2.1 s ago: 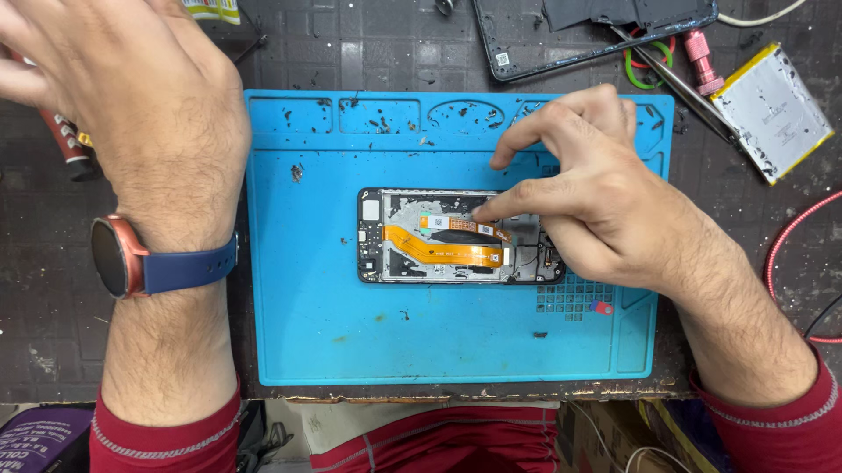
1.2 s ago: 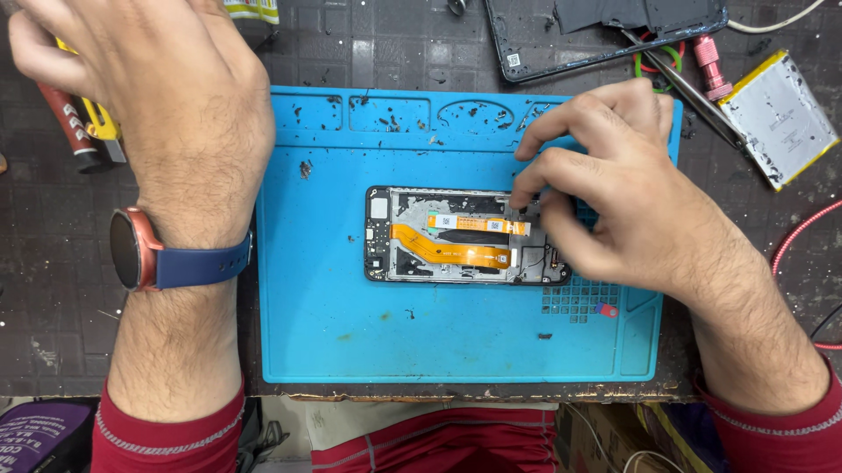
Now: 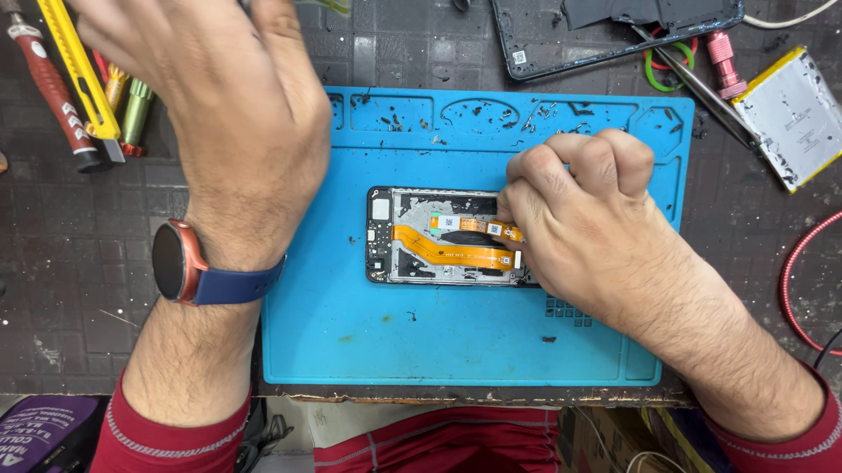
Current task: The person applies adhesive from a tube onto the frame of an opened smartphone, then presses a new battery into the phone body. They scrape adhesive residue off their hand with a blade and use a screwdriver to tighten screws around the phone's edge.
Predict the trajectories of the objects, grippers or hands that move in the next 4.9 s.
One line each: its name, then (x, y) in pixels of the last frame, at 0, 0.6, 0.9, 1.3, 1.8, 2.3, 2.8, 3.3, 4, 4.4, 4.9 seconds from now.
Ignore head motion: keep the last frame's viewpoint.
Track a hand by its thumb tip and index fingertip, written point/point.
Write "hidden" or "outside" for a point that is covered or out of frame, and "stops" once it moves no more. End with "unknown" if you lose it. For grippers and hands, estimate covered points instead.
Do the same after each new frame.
yellow adhesive tube: (329, 5) (414, 26) (504, 130) (511, 137) (523, 137) (628, 144) (588, 172) (573, 192) stops
blue tube cap: hidden hidden hidden hidden (432, 159) (521, 172) (497, 192) (499, 196) (499, 192) (489, 191) (478, 195)
left hand: (262, 24)/outside (375, 54)/outside (470, 132)/(483, 99) (479, 140)/(475, 112) (520, 179)/(482, 115) (524, 200)/(517, 147) (504, 214)/(455, 197) (509, 218)/(462, 202) (486, 176)/(432, 217) (476, 168)/(425, 217) (461, 160)/(412, 215)
right hand: (519, 201)/(525, 184) (662, 116)/(668, 107) (761, 78)/(753, 95) outside/(805, 90) (583, 173)/(662, 62) (612, 140)/(636, 125) (563, 182)/(606, 148) (554, 184)/(605, 181) (564, 178)/(614, 191) (571, 173)/(617, 188) (579, 171)/(622, 194)

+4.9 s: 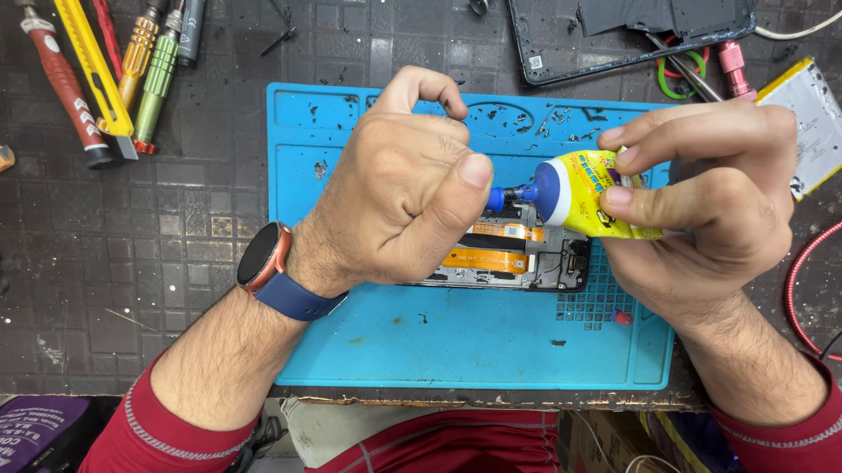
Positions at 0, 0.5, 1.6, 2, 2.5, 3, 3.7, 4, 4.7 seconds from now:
yellow adhesive tube: (589, 192) (594, 193) (627, 157) (605, 160) (627, 181) (607, 185) (636, 147) (591, 168) (467, 219)
blue tube cap: (495, 198) (490, 193) (501, 181) (490, 151) (508, 176) (527, 189) (494, 162) (443, 133) (417, 109)
left hand: (479, 163)/(426, 217) (471, 159)/(422, 214) (503, 199)/(457, 194) (494, 167)/(459, 169) (507, 194)/(479, 179) (528, 215)/(519, 175) (483, 179)/(467, 167) (424, 149)/(376, 172) (433, 95)/(403, 125)
right hand: (591, 176)/(635, 199) (583, 184)/(639, 193) (616, 181)/(665, 128) (577, 215)/(626, 109) (688, 219)/(602, 166) (637, 136)/(588, 153) (659, 130)/(649, 136) (589, 178)/(606, 152) (505, 204)/(476, 200)

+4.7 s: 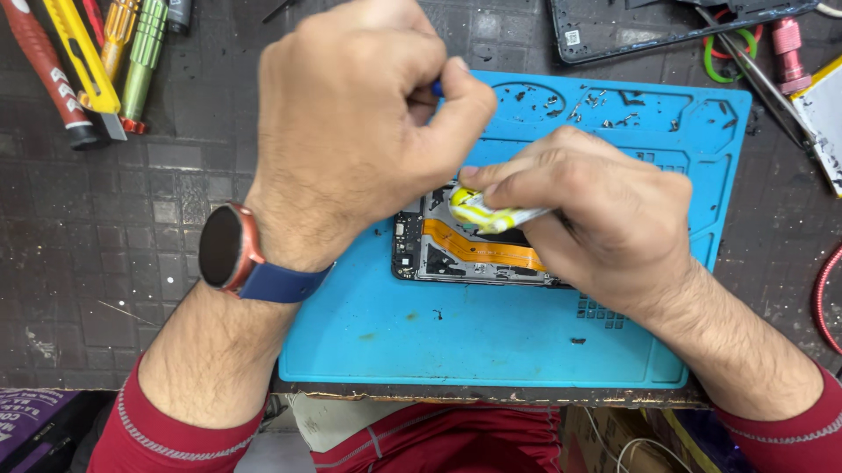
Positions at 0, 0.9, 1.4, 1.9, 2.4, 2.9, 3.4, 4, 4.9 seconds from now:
yellow adhesive tube: (487, 210) (476, 227) (476, 229) (500, 229) (536, 219) (550, 221) (559, 218) (542, 216) (695, 77)
blue tube cap: (437, 88) (456, 72) (461, 69) (465, 73) (465, 75) (461, 74) (463, 75) (467, 78) (470, 71)
left hand: (456, 72)/(420, 106) (486, 55)/(440, 96) (479, 66)/(440, 100) (477, 77)/(443, 101) (475, 79)/(441, 103) (477, 77)/(439, 105) (473, 78)/(439, 105) (481, 81)/(450, 102) (483, 76)/(464, 82)
right hand: (527, 194)/(500, 191) (486, 203)/(507, 201) (483, 200)/(519, 213) (503, 194)/(541, 215) (556, 190)/(565, 201) (544, 233)/(502, 170) (566, 211)/(518, 176) (535, 192)/(516, 165) (648, 146)/(636, 115)

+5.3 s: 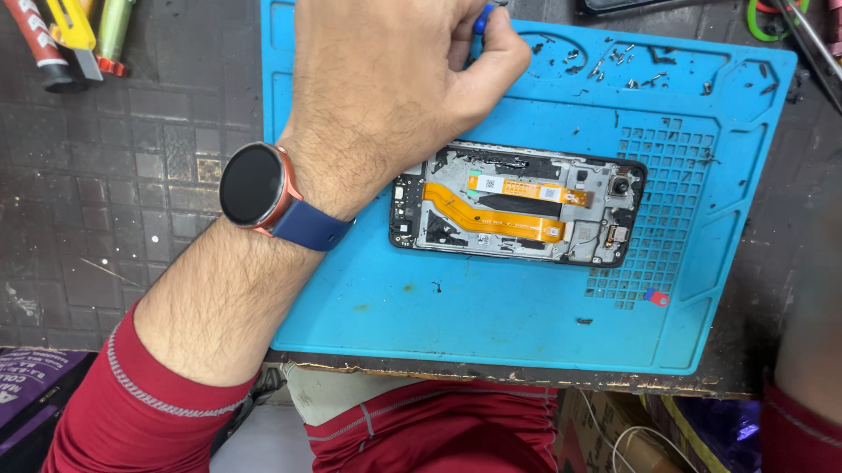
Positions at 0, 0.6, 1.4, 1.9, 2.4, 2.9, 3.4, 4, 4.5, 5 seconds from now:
yellow adhesive tube: (621, 139) (483, 270) (526, 293) (542, 294) (478, 294) (469, 291) (473, 295) (533, 295) (550, 301) (619, 223)
left hand: (492, 25)/(464, 45) (503, 21)/(481, 25) (500, 22)/(471, 36) (499, 25)/(469, 38) (497, 25)/(461, 43) (498, 27)/(470, 34) (495, 29)/(468, 37) (489, 33)/(466, 43) (488, 33)/(468, 44) (491, 29)/(477, 37)
right hand: (721, 114)/(745, 58) (493, 241)/(455, 216) (533, 277)/(496, 235) (552, 281)/(515, 238) (492, 276)/(463, 236) (482, 268)/(452, 228) (479, 266)/(453, 229) (552, 281)/(514, 229) (571, 287)/(535, 241) (578, 217)/(580, 175)

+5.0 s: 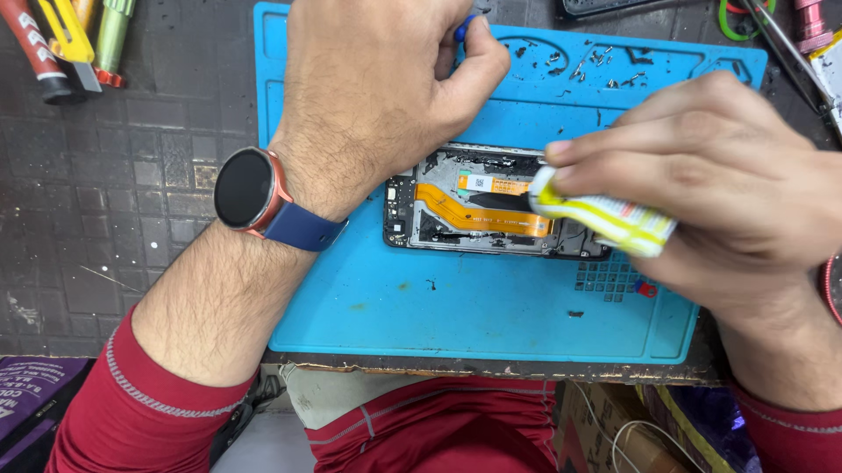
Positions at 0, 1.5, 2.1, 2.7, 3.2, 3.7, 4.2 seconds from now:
yellow adhesive tube: (603, 217) (645, 219) (736, 100) (671, 122) (658, 133) (585, 22) hidden
blue tube cap: (464, 29) hidden (547, 92) (553, 120) (555, 125) (474, 78) hidden
left hand: (475, 34)/(462, 42) (459, 13)/(460, 34) (522, 102)/(501, 100) (549, 134)/(516, 120) (559, 148)/(515, 111) (531, 99)/(474, 56) outside
right hand: (564, 212)/(563, 172) (617, 228)/(591, 173) (702, 95)/(731, 85) (638, 118)/(681, 126) (619, 122)/(664, 142) (794, 130)/(778, 41) (771, 99)/outside

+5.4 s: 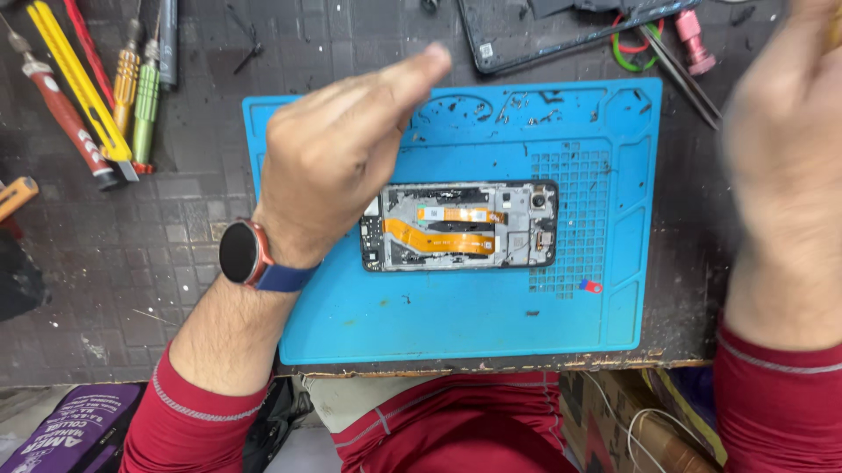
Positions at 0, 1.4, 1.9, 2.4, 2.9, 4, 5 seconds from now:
yellow-edged silver phone battery: (834, 29) (493, 190) (444, 230) (442, 242) (445, 240) (443, 232) (446, 231)
left hand: (396, 102)/(428, 67) (439, 179)/(415, 169) (410, 184)/(374, 196) (429, 183)/(391, 197) (440, 187)/(389, 203) (406, 191)/(384, 169) (434, 276)/(434, 186)
right hand: (695, 100)/(805, 51) (518, 198)/(555, 144) (489, 228)/(499, 206) (483, 236)/(488, 213) (490, 226)/(488, 204) (465, 265)/(483, 182) (466, 273)/(462, 186)

